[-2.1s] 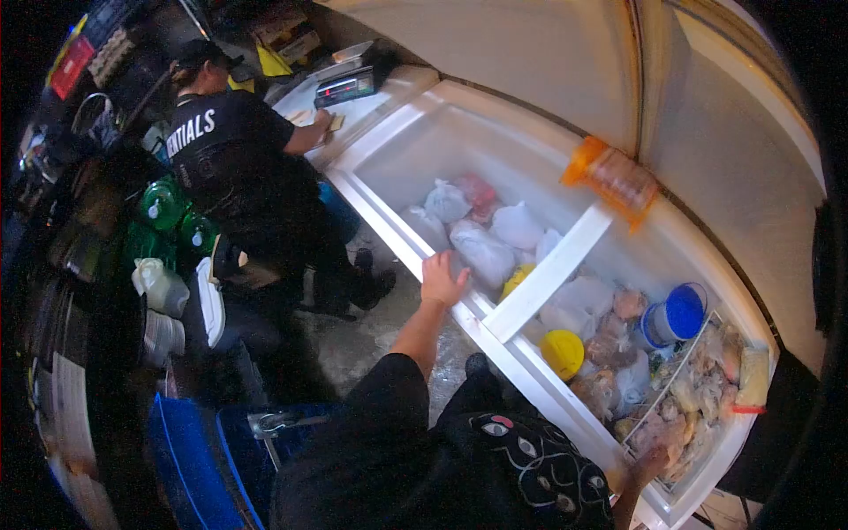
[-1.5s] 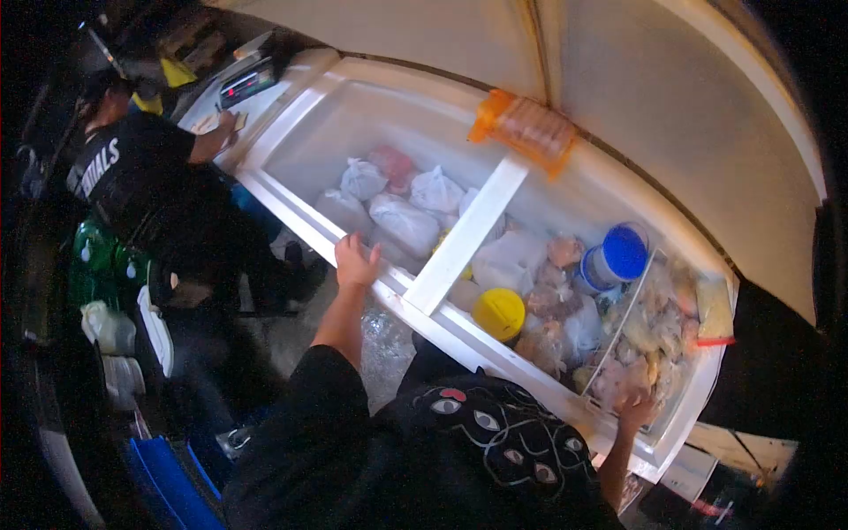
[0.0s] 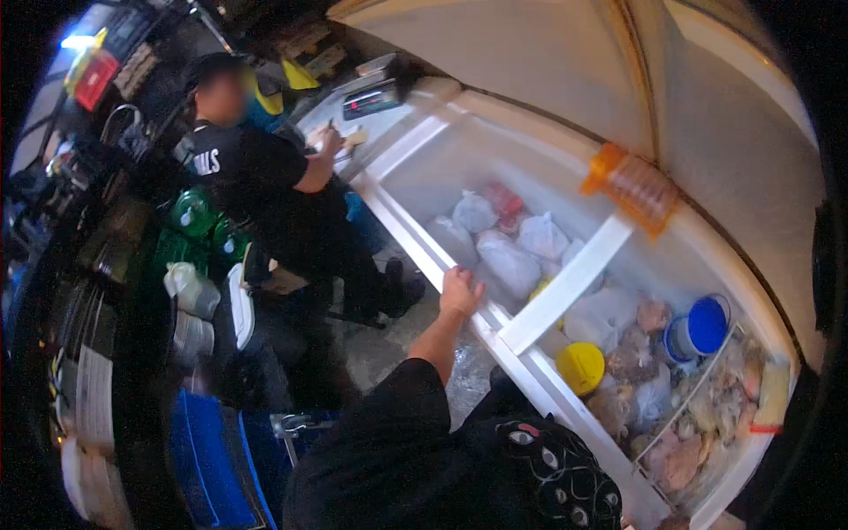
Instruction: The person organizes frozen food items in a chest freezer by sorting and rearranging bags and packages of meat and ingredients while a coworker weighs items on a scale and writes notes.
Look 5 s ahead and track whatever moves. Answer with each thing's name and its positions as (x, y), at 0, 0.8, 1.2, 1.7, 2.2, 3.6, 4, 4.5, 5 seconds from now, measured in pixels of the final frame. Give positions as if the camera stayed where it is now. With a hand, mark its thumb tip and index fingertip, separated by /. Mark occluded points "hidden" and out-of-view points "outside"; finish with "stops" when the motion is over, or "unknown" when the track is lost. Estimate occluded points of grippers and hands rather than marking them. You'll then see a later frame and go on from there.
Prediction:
left hand: (481, 284)/(470, 277) (484, 281)/(470, 274) (481, 282)/(472, 277) (480, 284)/(471, 279) (472, 282)/(466, 279) (481, 279)/(472, 278) (501, 313)/(494, 298) (551, 407)/(562, 390) (560, 406)/(566, 380)
right hand: (673, 511)/(679, 514) (680, 517)/(681, 519) (675, 518)/(682, 517) outside outside outside outside (682, 529)/(690, 529) (683, 515)/(693, 516)

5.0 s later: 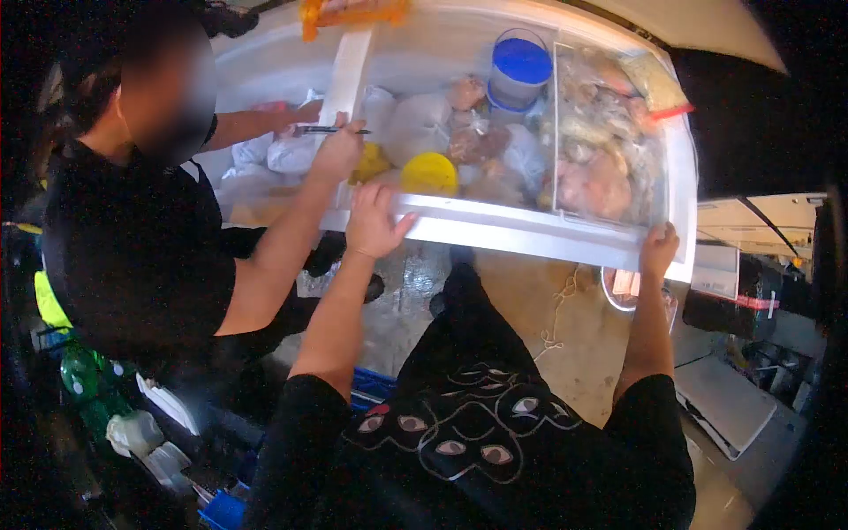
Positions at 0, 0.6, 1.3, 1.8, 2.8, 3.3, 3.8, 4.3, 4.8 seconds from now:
left hand: (414, 215)/(396, 187) (403, 195)/(386, 174) (405, 192)/(382, 183) (401, 189)/(379, 180) (397, 195)/(379, 184) (442, 143)/(437, 140) (464, 96)/(447, 87) (480, 97)/(470, 78) (465, 84)/(441, 64)
right hand: (658, 226)/(670, 222) (658, 230)/(667, 224) (674, 173)/(674, 156) (672, 169)/(674, 155) (673, 168)/(676, 155) (668, 171)/(673, 147) stops

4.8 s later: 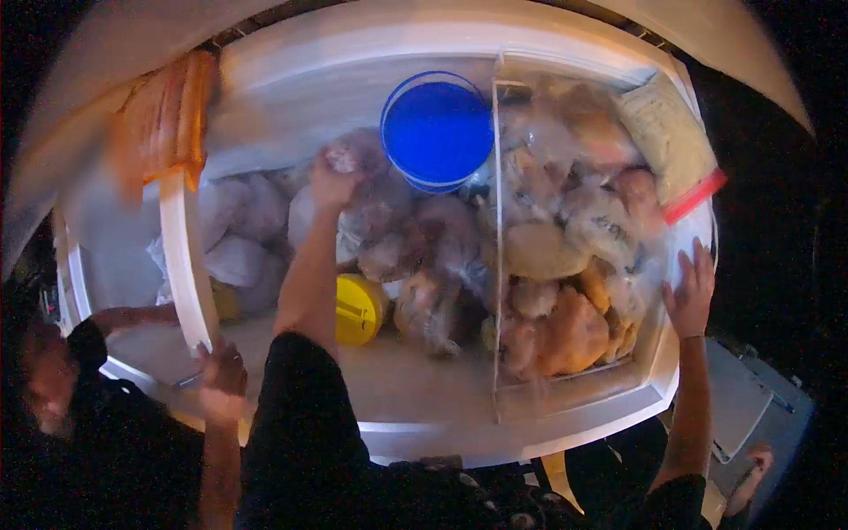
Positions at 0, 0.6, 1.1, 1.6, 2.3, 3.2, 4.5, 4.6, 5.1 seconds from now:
clear bag of pink meat with black writing: (355, 159) (559, 379) (598, 379) (613, 381) stops
clear bag of dark red meat: (398, 252) (398, 252) (398, 252) (398, 252) (433, 263) (566, 146) stops
oval bag of brown meat with black writing: hidden hidden hidden (405, 203) (405, 203) (405, 203) (462, 341) (535, 374) (723, 350)
left hand: (361, 171)/(323, 144) (557, 433)/(584, 407) (571, 440)/(600, 421) (433, 340)/(432, 309) (396, 286)/(400, 274) (506, 256)/(487, 233) (445, 342)/(451, 347) (499, 384)/(511, 399) (719, 346)/(728, 348)
right hand: (671, 284)/(684, 253) (664, 299)/(683, 275) (660, 295)/(671, 276) (655, 292)/(665, 274) (681, 317)/(695, 298) (685, 325)/(696, 309) (662, 315)/(674, 304) (667, 297)/(680, 282) (714, 268)/(707, 247)

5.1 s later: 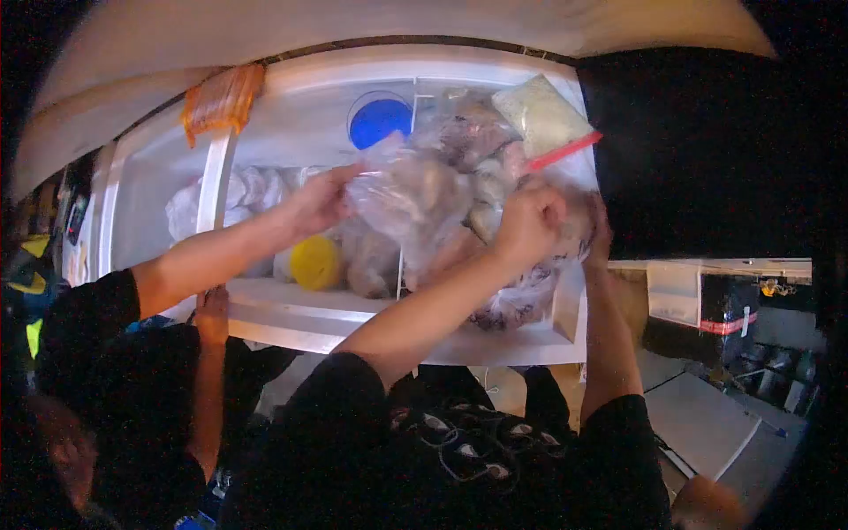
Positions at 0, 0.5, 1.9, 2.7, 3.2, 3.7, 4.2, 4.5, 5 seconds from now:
clear food package with red border and label: (408, 195) (408, 195) (352, 208) (297, 241) (308, 253) (305, 271) (314, 306) stops
left hand: (546, 213)/(556, 213) (543, 261)/(550, 220) (229, 244)/(268, 207) (235, 334)/(249, 284) (264, 303)/(273, 275) (261, 303)/(258, 278) (288, 341)/(284, 302) (309, 356)/(291, 311) (305, 348)/(285, 317)
right hand: (595, 206)/(589, 192) (593, 206)/(592, 191) (523, 219)/(516, 178) (341, 315)/(302, 306) (334, 324)/(326, 256) (324, 344)/(308, 277) (313, 340)/(311, 300) (313, 354)/(309, 308) (309, 355)/(304, 308)

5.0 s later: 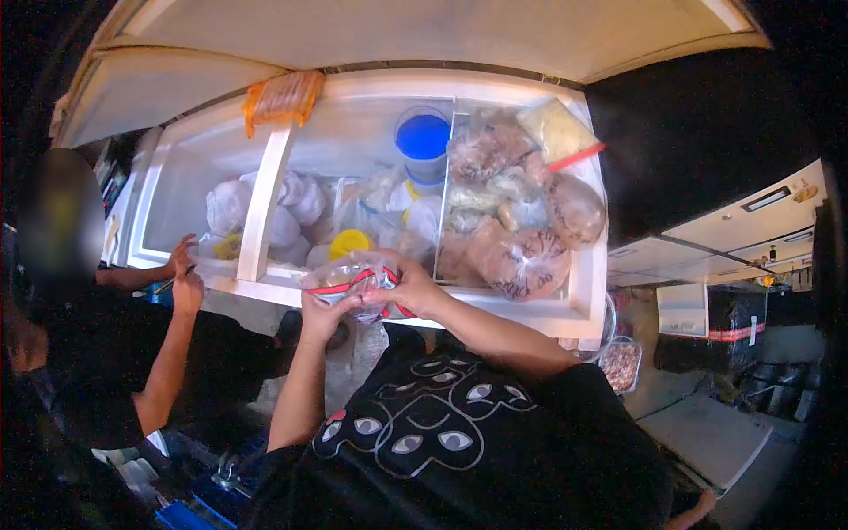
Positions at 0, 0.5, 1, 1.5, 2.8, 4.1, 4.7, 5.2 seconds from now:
clear food package with red border and label: (355, 284) (443, 198) (539, 157) stops
left hand: (358, 297)/(340, 270) (316, 277)/(307, 266) (305, 283)/(301, 272) (313, 270)/(309, 267) (318, 272)/(315, 272) stops
right hand: (364, 297)/(361, 260) (461, 175)/(453, 170) (662, 165)/(677, 163) (619, 210)/(623, 202) (604, 249)/(608, 236) stops

